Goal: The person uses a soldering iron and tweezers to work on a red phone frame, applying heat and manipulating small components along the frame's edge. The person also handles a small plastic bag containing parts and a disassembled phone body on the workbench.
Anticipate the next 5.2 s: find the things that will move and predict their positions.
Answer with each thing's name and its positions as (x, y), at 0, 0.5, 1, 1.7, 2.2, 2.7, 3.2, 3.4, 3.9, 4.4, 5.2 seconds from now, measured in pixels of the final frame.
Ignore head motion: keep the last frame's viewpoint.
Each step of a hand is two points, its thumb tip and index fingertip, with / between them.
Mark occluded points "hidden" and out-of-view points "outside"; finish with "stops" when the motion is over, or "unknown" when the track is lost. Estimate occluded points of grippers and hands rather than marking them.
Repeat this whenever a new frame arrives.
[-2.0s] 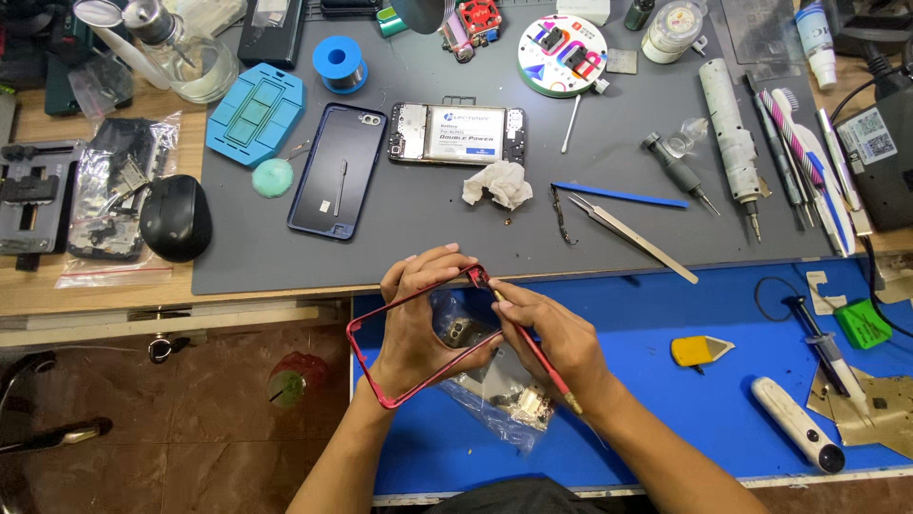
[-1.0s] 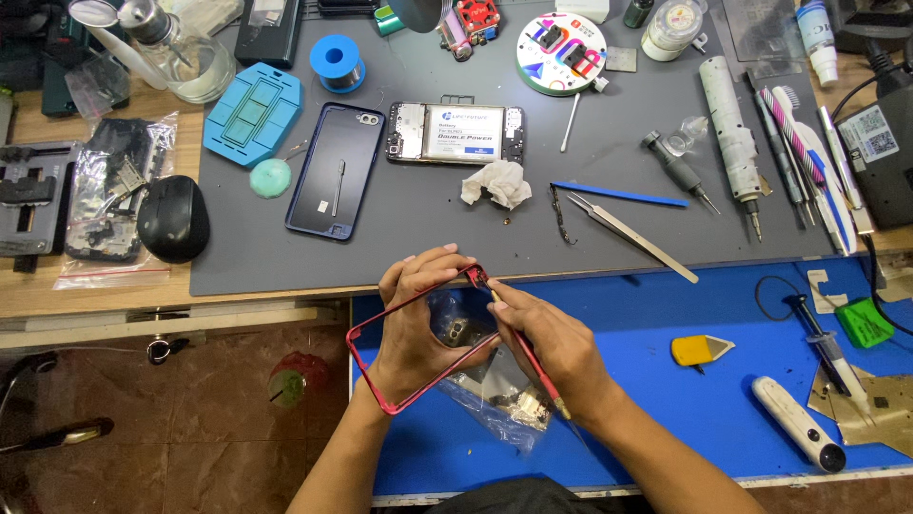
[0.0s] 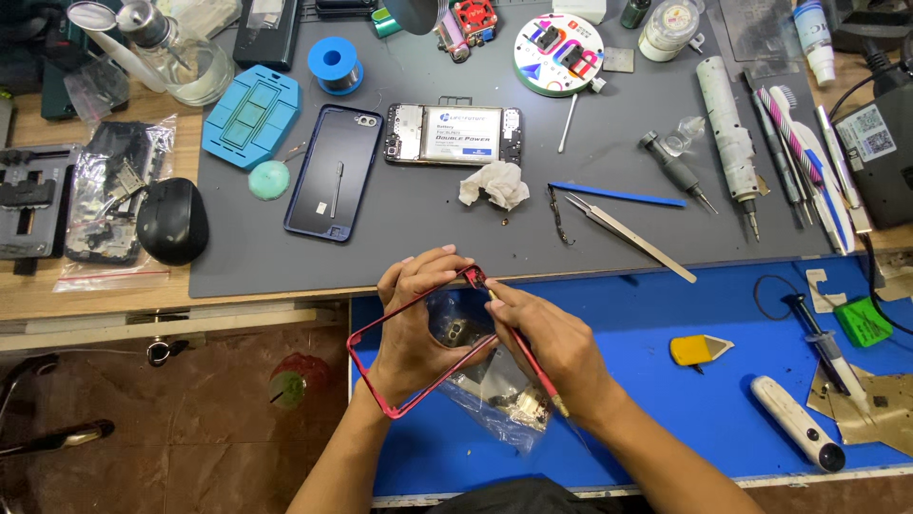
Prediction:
red-handled craft knife: (532, 358) (551, 333) (534, 355) (538, 352) (532, 362) (544, 348) (563, 324) (564, 324) (563, 325) (562, 327) (552, 336)
right hand: (491, 311)/(490, 319) (496, 294)/(506, 294) (492, 310)/(495, 316) (492, 303)/(498, 308) (494, 311)/(491, 312) (497, 310)/(498, 299) (506, 294)/(513, 289) (506, 292)/(513, 285) (505, 289)/(512, 283) (504, 291)/(511, 288) (496, 297)/(501, 294)

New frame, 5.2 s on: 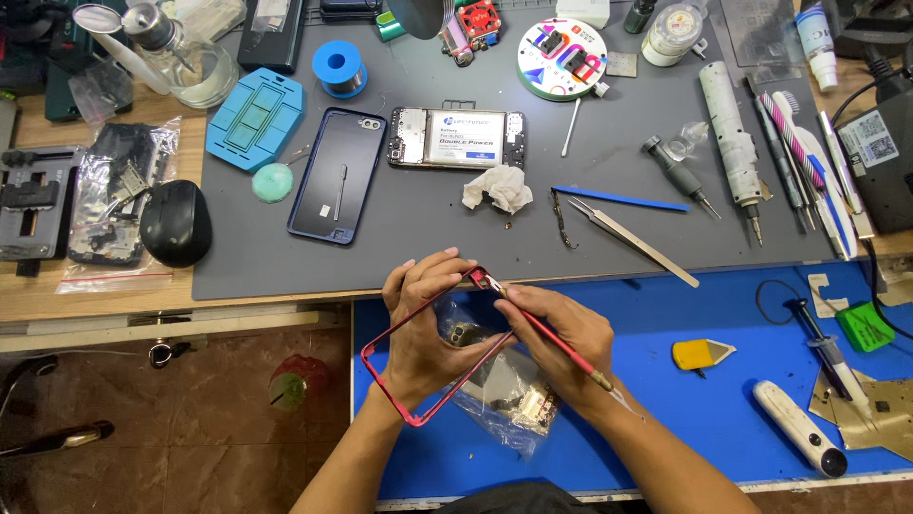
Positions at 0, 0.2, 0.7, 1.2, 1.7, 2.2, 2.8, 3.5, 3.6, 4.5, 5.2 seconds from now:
red phone frame: (439, 344) (440, 344) (440, 344) (440, 343) (447, 353) (476, 313) (470, 307) stops
red-handled craft knife: (556, 341) (556, 344) (560, 335) (557, 338) (577, 333) (582, 323) (564, 319) stops
left hand: (513, 335)/(466, 279) (513, 334)/(464, 281) (511, 335)/(464, 280) (513, 334)/(464, 281) (535, 348)/(477, 289) (497, 284)/(500, 274) (523, 263)/(520, 259) stops
right hand: (500, 301)/(505, 298) (500, 302)/(503, 300) (504, 296)/(509, 293) (498, 299)/(505, 296) (518, 304)/(516, 274) (546, 280)/(549, 269) (541, 281)/(536, 279) stops

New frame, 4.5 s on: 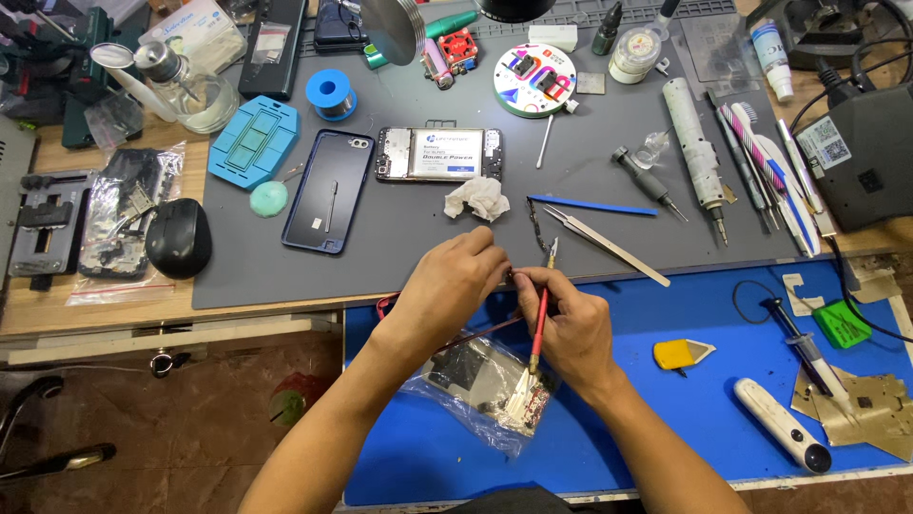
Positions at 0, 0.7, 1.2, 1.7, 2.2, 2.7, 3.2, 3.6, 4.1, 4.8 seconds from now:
red phone frame: (451, 304) (451, 305) (452, 306) (452, 306) (451, 305) (452, 305) (452, 306) (452, 307) (456, 309) (402, 301)
red-handled craft knife: (541, 318) (540, 319) (540, 316) (542, 317) (540, 316) (541, 317) (542, 315) (543, 316) (542, 312) (565, 292)
left hand: (508, 265)/(496, 264) (501, 264)/(495, 263) (499, 267)/(494, 264) (496, 269)/(493, 263) (507, 266)/(499, 264) (503, 263)/(497, 261) (498, 265)/(496, 261) (496, 264)/(494, 261) (465, 281)/(462, 231) (474, 327)/(425, 231)
right hand: (520, 281)/(515, 280) (520, 282)/(517, 280) (522, 285)/(515, 280) (522, 285)/(516, 278) (522, 282)/(515, 277) (520, 284)/(515, 278) (521, 283)/(516, 277) (521, 284)/(516, 278) (520, 282)/(515, 273) (549, 256)/(550, 233)

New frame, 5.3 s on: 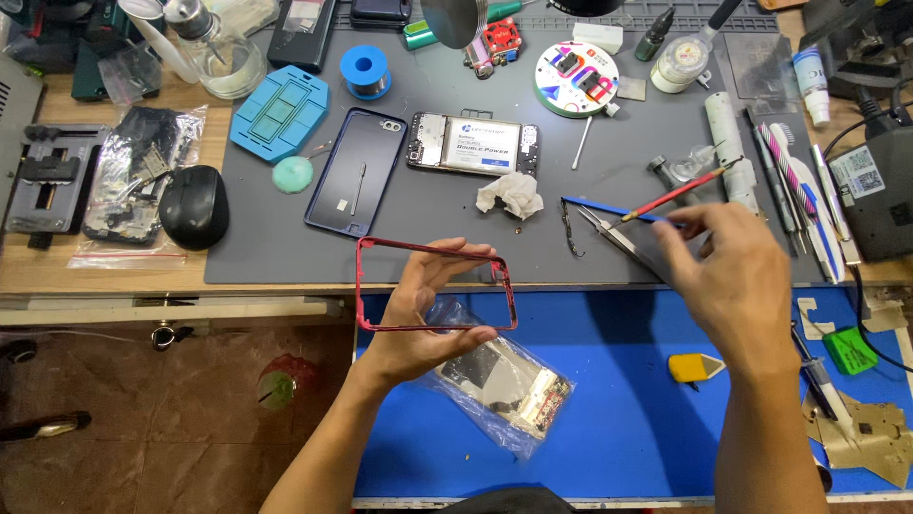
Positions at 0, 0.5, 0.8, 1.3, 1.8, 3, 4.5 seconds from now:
red phone frame: (434, 286) (452, 303) (453, 304) (458, 315) (460, 318) (460, 313) (459, 309)
metal tweezers: (628, 246) (630, 245) (651, 297) (565, 294) (562, 291) (570, 289) (586, 335)
left hand: (495, 338)/(467, 244) (514, 350)/(475, 259) (515, 347)/(472, 257) (517, 347)/(477, 260) (519, 351)/(478, 260) (520, 347)/(477, 258) (524, 343)/(481, 254)
right hand: (659, 230)/(672, 224) (640, 256)/(643, 249) (674, 319)/(666, 301) (574, 305)/(576, 291) (567, 298)/(571, 288) (573, 299)/(577, 284) (541, 313)/(543, 301)

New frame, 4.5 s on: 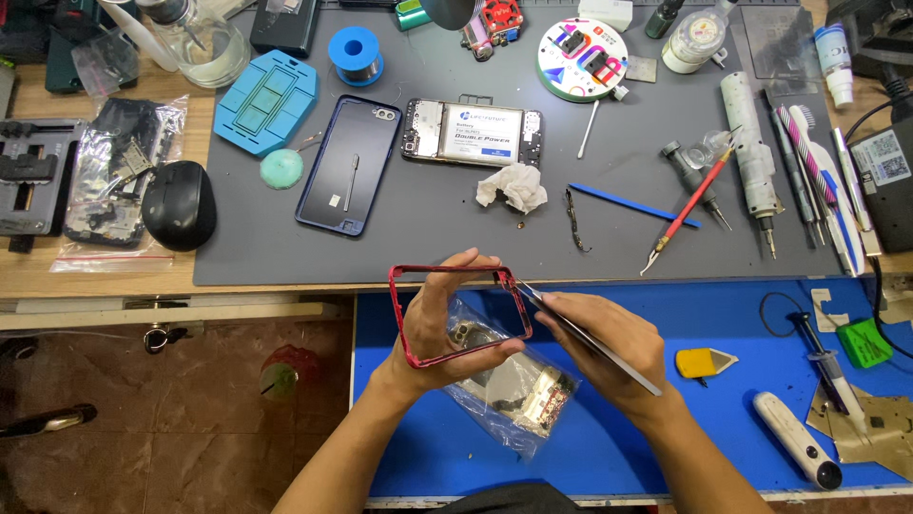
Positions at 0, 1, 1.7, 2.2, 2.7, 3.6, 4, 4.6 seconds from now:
red phone frame: (458, 314) (460, 315) (460, 311) (456, 298) (456, 283) (458, 282) (456, 285) (454, 276)
metal tweezers: (592, 341) (578, 345) (586, 336) (595, 311) (605, 290) (606, 287) (624, 292) (750, 137)
left hand: (526, 348)/(480, 256) (527, 347)/(481, 256) (526, 342)/(483, 253) (525, 339)/(479, 241) (522, 331)/(465, 225) (522, 330)/(464, 225) (524, 336)/(462, 225) (515, 336)/(453, 220)
right hand: (545, 317)/(546, 305) (538, 314)/(535, 303) (536, 303)/(540, 302) (546, 291)/(552, 288) (544, 280)/(543, 272) (547, 276)/(547, 270) (568, 284)/(567, 276) (699, 164)/(749, 124)

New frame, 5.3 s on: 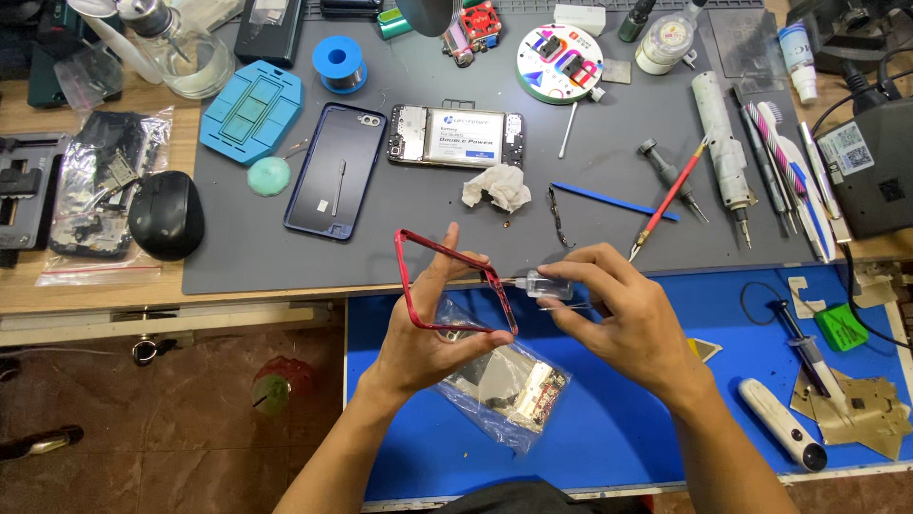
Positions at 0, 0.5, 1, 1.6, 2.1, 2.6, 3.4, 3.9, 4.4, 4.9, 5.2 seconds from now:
red phone frame: (455, 287) (456, 287) (456, 286) (453, 284) (452, 288) (455, 338) (462, 329) (462, 328) (457, 322) (436, 311) (438, 314)
metal tweezers: (573, 307) (561, 311) (572, 304) (651, 148) (755, 229) (596, 306) (567, 342) (559, 353) (567, 344) (579, 336) (591, 321)
small clear dropper bottle: (546, 286) (540, 286) (557, 277) (624, 145) stops
left hand: (509, 347)/(452, 229) (510, 347)/(453, 230) (513, 346)/(450, 228) (514, 342)/(455, 229) (513, 339)/(461, 234) (524, 354)/(480, 277) (527, 348)/(479, 263) (526, 346)/(482, 262) (526, 346)/(476, 259) (509, 350)/(464, 252) (509, 350)/(462, 247)
right hand: (544, 304)/(541, 272) (538, 300)/(537, 272) (551, 298)/(557, 262) (612, 160)/(630, 130) (783, 210)/(703, 210) (559, 291)/(572, 285) (524, 314)/(523, 302) (520, 319)/(513, 310) (524, 310)/(521, 304) (533, 313)/(534, 297) (535, 305)/(538, 284)

